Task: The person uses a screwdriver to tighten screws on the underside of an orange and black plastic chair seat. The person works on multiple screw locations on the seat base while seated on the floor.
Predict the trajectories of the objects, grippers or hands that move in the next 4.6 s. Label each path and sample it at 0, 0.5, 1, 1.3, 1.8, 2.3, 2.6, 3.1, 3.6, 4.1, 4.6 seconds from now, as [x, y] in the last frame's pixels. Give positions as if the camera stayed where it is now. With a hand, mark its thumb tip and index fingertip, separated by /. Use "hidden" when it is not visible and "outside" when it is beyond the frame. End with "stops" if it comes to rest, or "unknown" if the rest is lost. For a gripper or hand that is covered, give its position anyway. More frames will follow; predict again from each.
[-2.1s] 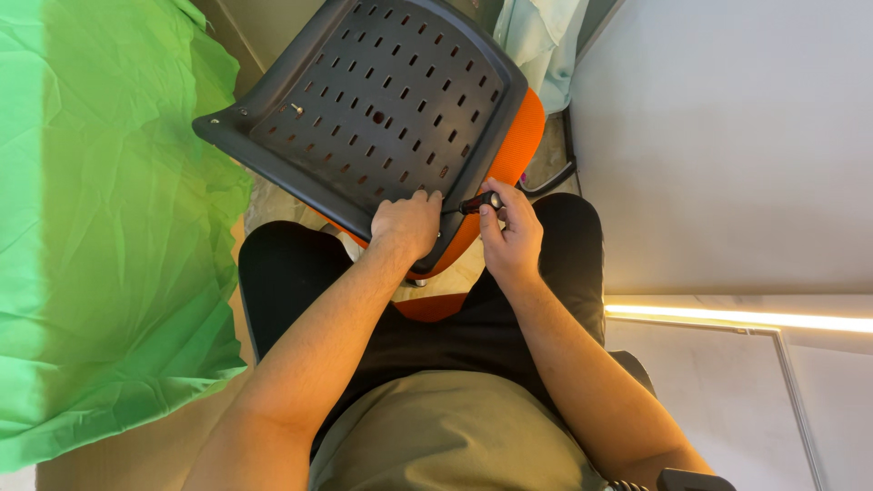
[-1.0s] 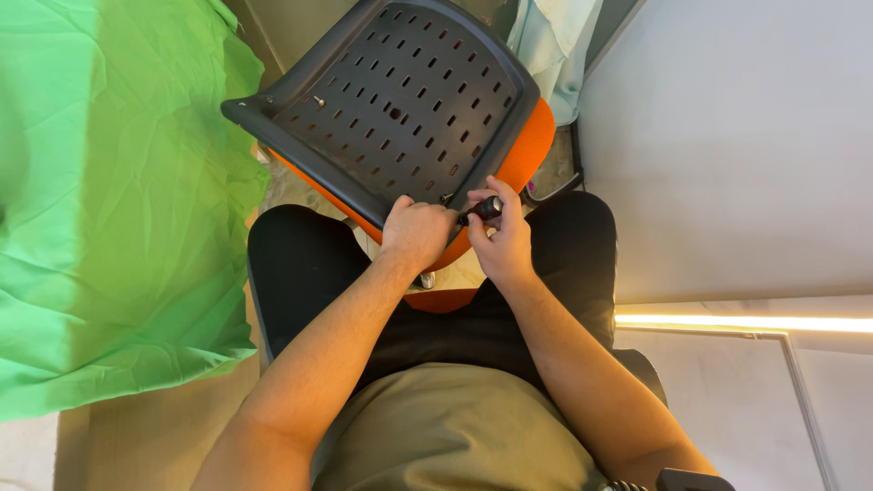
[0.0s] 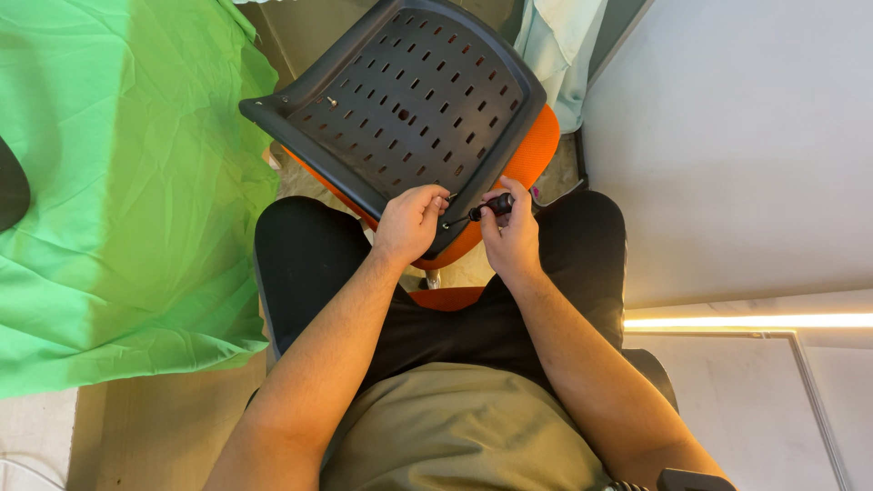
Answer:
black and red screwdriver: [488, 209] [486, 189] [476, 185] [470, 191] stops
left hand: [438, 197]/[444, 192] [447, 199]/[451, 192] [449, 204]/[453, 199] [454, 214]/[455, 185] [475, 206]/[472, 187] [465, 204]/[468, 186] [463, 205]/[463, 187] [462, 206]/[466, 183] [461, 210]/[464, 186] stops
right hand: [484, 211]/[503, 181] [477, 197]/[484, 162] [469, 189]/[470, 151] [470, 190]/[461, 159] [476, 180]/[467, 168] [477, 178]/[465, 166] [474, 180]/[464, 166] [473, 180]/[463, 166] [471, 180]/[463, 162] stops

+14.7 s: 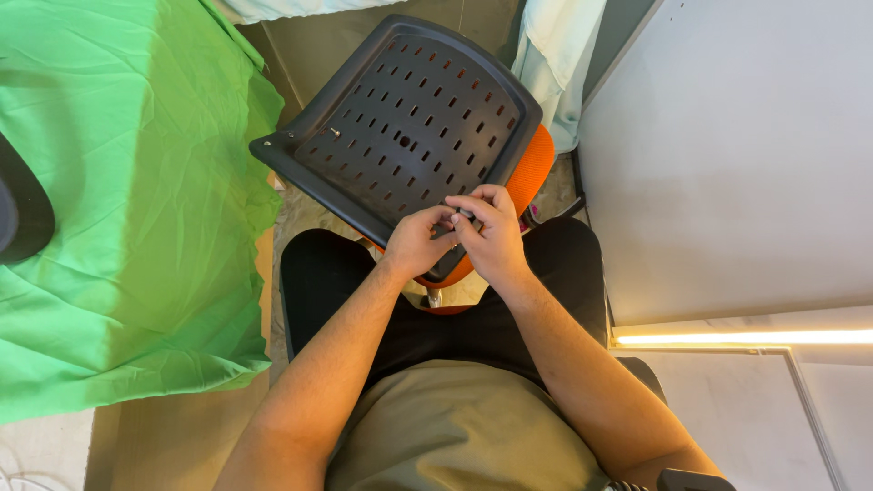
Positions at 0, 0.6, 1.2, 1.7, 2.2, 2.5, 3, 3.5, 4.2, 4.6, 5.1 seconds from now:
right hand: [454, 219]/[449, 201] [458, 216]/[453, 198] [459, 217]/[458, 193] [470, 206]/[459, 188] [464, 213]/[457, 196] stops

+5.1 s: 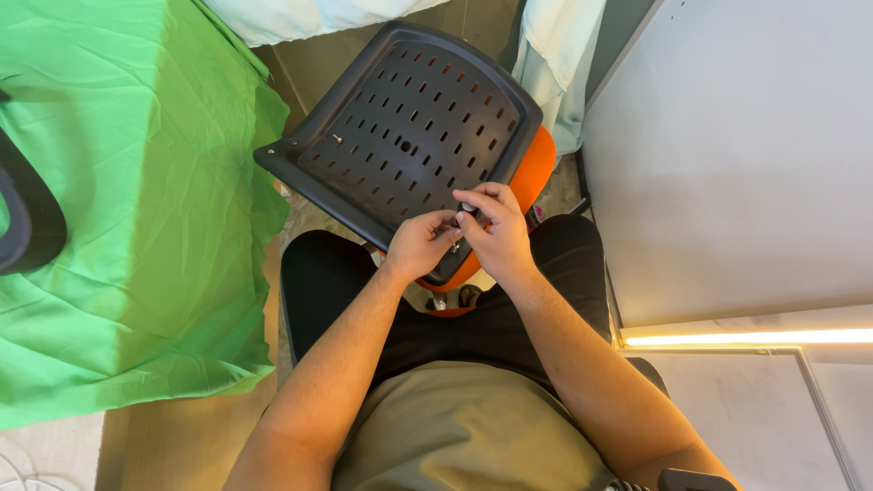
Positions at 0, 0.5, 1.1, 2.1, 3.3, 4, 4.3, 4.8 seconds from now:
left hand: [458, 232]/[459, 218] [456, 234]/[461, 221] [459, 233]/[461, 218] [457, 234]/[458, 220] [439, 251]/[439, 258] [456, 249]/[445, 248] stops
right hand: [464, 218]/[458, 197] [464, 218]/[461, 198] [468, 213]/[466, 191] [466, 213]/[455, 187] [453, 230]/[446, 208] [469, 218]/[471, 188] [478, 215]/[477, 186] [474, 215]/[476, 179]

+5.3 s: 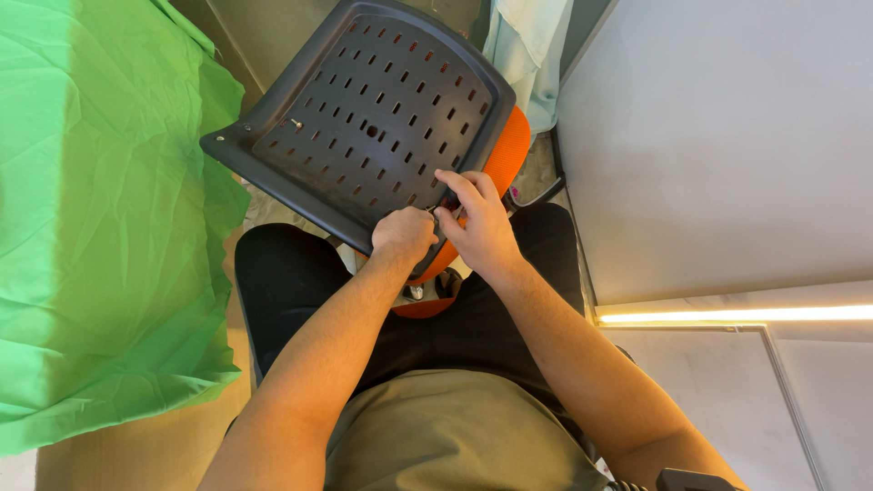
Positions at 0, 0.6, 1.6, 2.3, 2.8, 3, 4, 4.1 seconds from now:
black and red screwdriver: [447, 203] [450, 207] [452, 214] [460, 207] [418, 212] [416, 215] [420, 202] [420, 201]
orange and black chair seat: [372, 134] [372, 134] [371, 142] [362, 142] [401, 145] [405, 148] [382, 140] [382, 141]
small silver screw: hidden hidden [387, 200] [442, 203] [379, 205] [380, 214] [363, 219] [358, 222]
left hand: [433, 242]/[420, 238] [434, 242]/[418, 239] [382, 192]/[379, 196] [435, 194]/[436, 198] [371, 198]/[368, 195] [372, 203]/[373, 203] [355, 220]/[354, 216] [351, 219]/[348, 215]
right hand: [443, 216]/[442, 178] [455, 218]/[445, 179] [439, 220]/[444, 198] [454, 220]/[460, 190] [425, 228]/[431, 202] [424, 231]/[430, 204] [436, 221]/[437, 194] [436, 220]/[438, 194]

